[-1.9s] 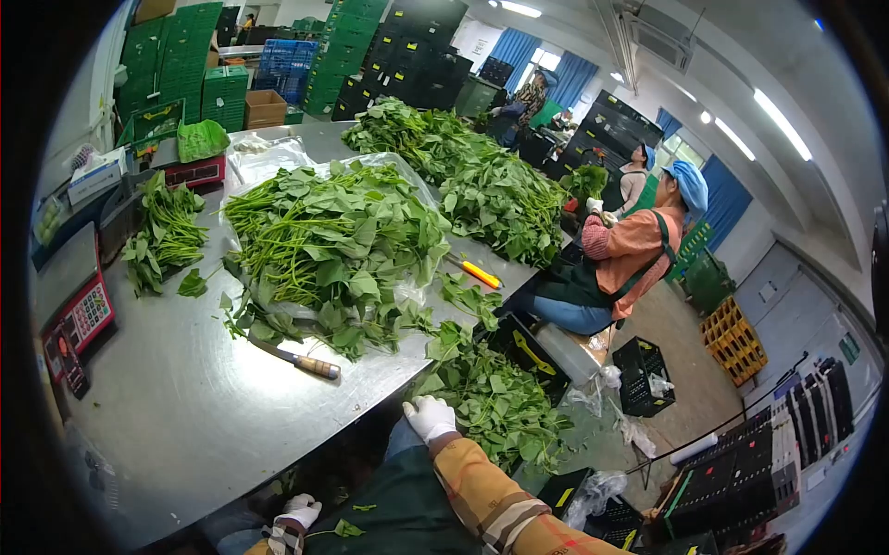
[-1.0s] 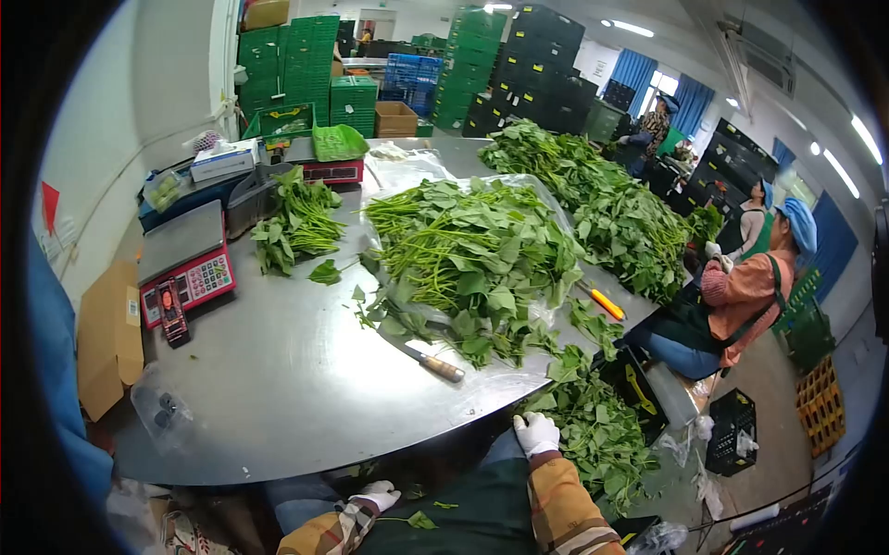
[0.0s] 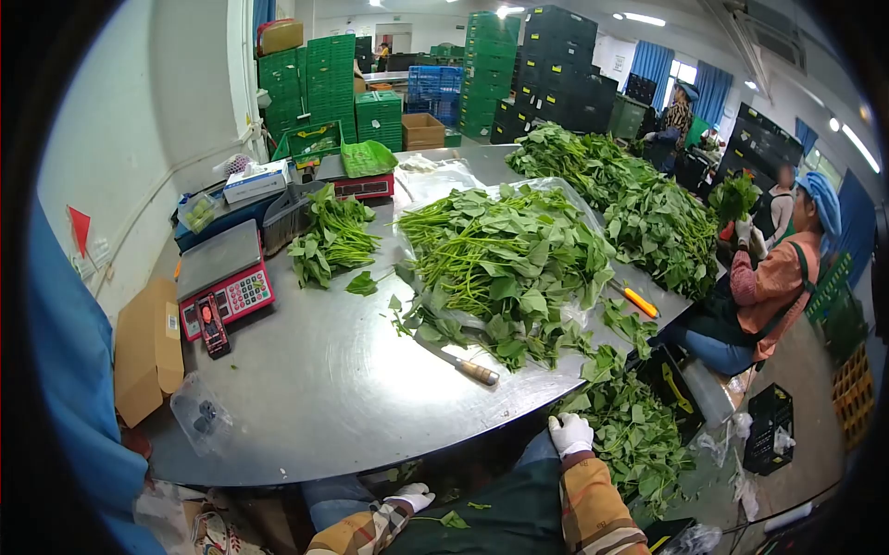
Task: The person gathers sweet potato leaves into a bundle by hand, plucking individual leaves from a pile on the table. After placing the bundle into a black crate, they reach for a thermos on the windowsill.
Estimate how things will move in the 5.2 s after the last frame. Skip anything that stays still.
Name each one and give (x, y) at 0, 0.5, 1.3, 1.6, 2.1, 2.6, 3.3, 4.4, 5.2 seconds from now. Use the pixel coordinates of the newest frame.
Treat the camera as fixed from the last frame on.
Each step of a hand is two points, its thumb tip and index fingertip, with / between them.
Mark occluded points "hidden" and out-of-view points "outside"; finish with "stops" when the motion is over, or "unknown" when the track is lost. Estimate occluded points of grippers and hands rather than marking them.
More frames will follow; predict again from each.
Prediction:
left hand: (436, 496)/(427, 493) (435, 493)/(428, 491) (439, 481)/(436, 479) (435, 479)/(435, 478) (430, 474)/(431, 473) (428, 475)/(427, 474) (421, 477)/(420, 477) stops
right hand: (550, 419)/(559, 421) (549, 420)/(559, 419) (513, 445)/(524, 426) (498, 452)/(504, 435) (475, 454)/(478, 438) (470, 455)/(473, 438) (466, 451)/(472, 442) (476, 453)/(479, 434) (485, 452)/(485, 432)

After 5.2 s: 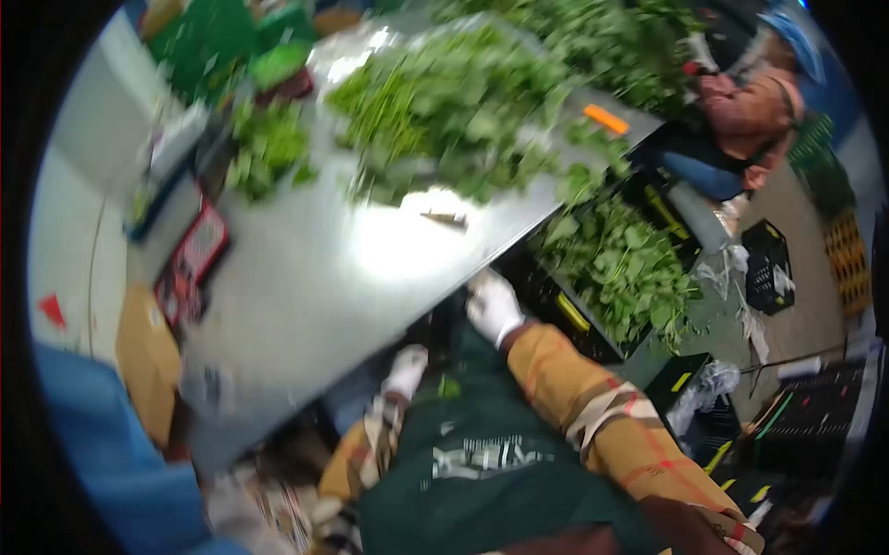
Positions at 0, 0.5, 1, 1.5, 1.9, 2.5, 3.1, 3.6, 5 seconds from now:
left hand: (425, 357)/(424, 355) (425, 349)/(421, 349) (423, 345)/(420, 347) (423, 346)/(420, 347) (424, 346)/(421, 348) (424, 345)/(421, 347) (432, 346)/(428, 345) (450, 335)/(448, 324) (538, 340)/(573, 270)
right hand: (476, 302)/(470, 280) (487, 296)/(481, 274) (492, 298)/(484, 277) (490, 297)/(482, 277) (493, 297)/(486, 277) (502, 293)/(495, 274) (493, 295)/(485, 275) (494, 296)/(486, 275) (477, 296)/(475, 274)

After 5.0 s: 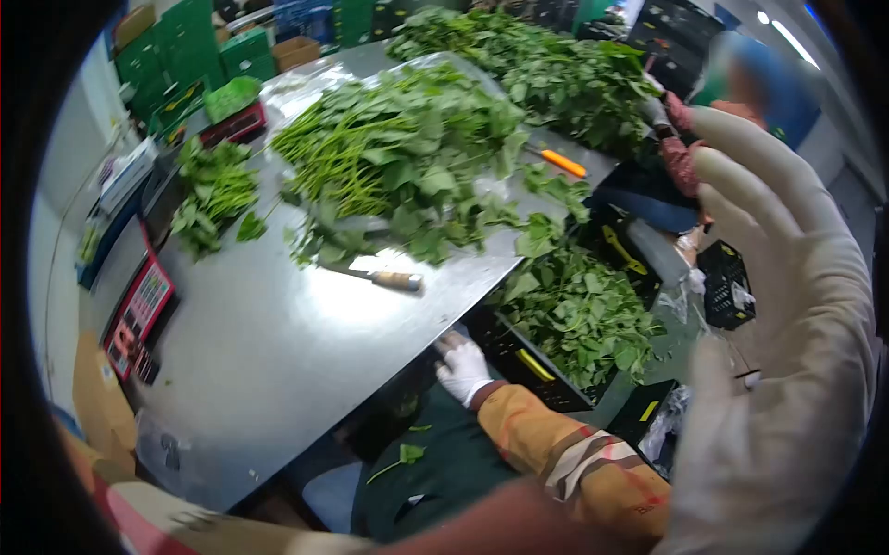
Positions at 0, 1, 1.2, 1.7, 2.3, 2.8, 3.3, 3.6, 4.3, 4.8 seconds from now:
left hand: (530, 462)/(570, 393) (151, 157)/outside unknown
right hand: (438, 363)/(434, 340) (480, 437)/(433, 358) outside unknown

